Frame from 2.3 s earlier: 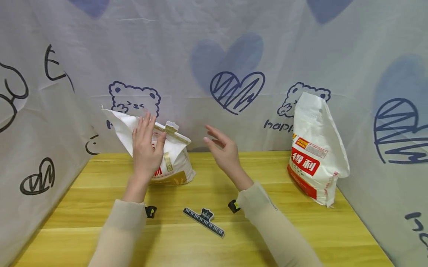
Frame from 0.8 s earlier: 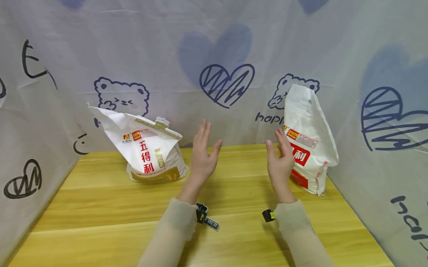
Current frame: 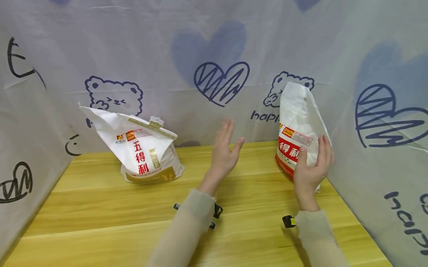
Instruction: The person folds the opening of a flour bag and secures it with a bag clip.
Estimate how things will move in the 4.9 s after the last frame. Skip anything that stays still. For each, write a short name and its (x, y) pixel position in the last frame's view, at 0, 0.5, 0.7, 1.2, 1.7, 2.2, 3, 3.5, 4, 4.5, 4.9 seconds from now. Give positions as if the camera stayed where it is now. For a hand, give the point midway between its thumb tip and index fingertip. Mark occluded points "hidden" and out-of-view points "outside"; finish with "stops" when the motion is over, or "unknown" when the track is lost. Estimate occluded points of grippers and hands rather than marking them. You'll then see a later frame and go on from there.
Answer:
white flour bag with red label: (301, 133) (301, 133) (301, 133) (303, 135) (303, 135) (300, 136) (283, 136) (262, 136) (240, 134) (225, 133) (215, 133)
left hand: (236, 129) (251, 132) (256, 133) (272, 139) (279, 143) (278, 144) (264, 149) (245, 149) (228, 149) (216, 150) (207, 151)
right hand: (305, 141) (322, 145) (320, 145) (314, 147) (310, 153) (309, 155) (298, 153) (279, 151) (262, 144) (249, 138) (240, 136)

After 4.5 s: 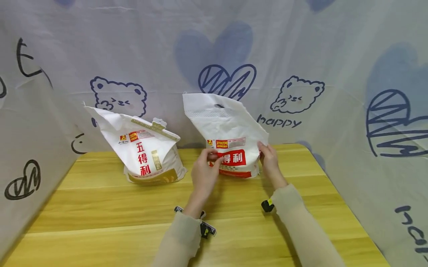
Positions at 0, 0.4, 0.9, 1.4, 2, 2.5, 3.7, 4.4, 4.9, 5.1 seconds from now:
white flour bag with red label: (227, 136) (218, 137) (212, 137) (211, 138) (213, 138) stops
left hand: (218, 153) (210, 154) (204, 154) (203, 154) (202, 146) (208, 125) (217, 106) (214, 115) stops
right hand: (253, 141) (244, 139) (239, 139) (240, 139) (251, 136) (255, 131) (242, 132) (238, 133) stops

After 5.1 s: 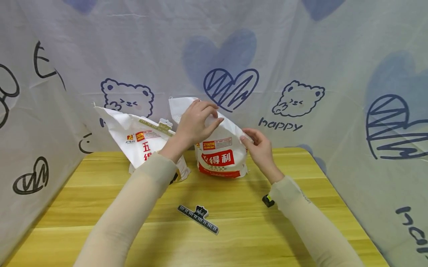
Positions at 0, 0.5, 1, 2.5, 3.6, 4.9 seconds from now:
right hand: (239, 133) (239, 133) (241, 134) (245, 135) (230, 163) (198, 206)

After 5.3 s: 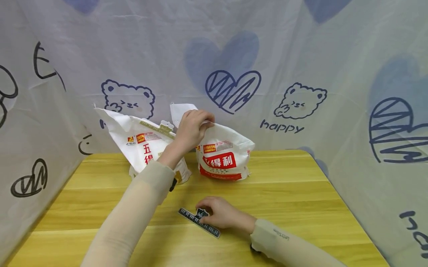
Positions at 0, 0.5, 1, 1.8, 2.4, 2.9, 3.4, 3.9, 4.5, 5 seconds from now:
black piano-key bag clip: (201, 221) (200, 222) (201, 222) (205, 219) (209, 210) (215, 200) (222, 193) (231, 184) (240, 169) (244, 155)
right hand: (197, 210) (197, 211) (197, 211) (201, 206) (208, 198) (217, 191) (225, 186) (234, 178) (243, 164) (248, 151)

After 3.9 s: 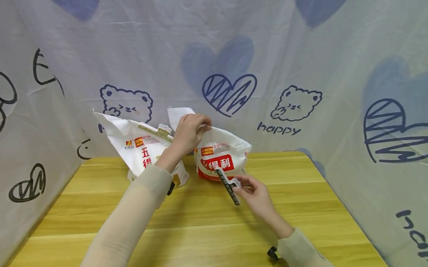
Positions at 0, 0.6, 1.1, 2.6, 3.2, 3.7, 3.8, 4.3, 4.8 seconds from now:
black piano-key bag clip: (229, 185) (237, 171) (241, 156) (236, 130) (232, 134) (230, 137) (230, 138) (228, 141) (228, 141)
right hand: (232, 180) (240, 166) (245, 153) (240, 128) (235, 131) (232, 134) (232, 134) (229, 137) (228, 137)

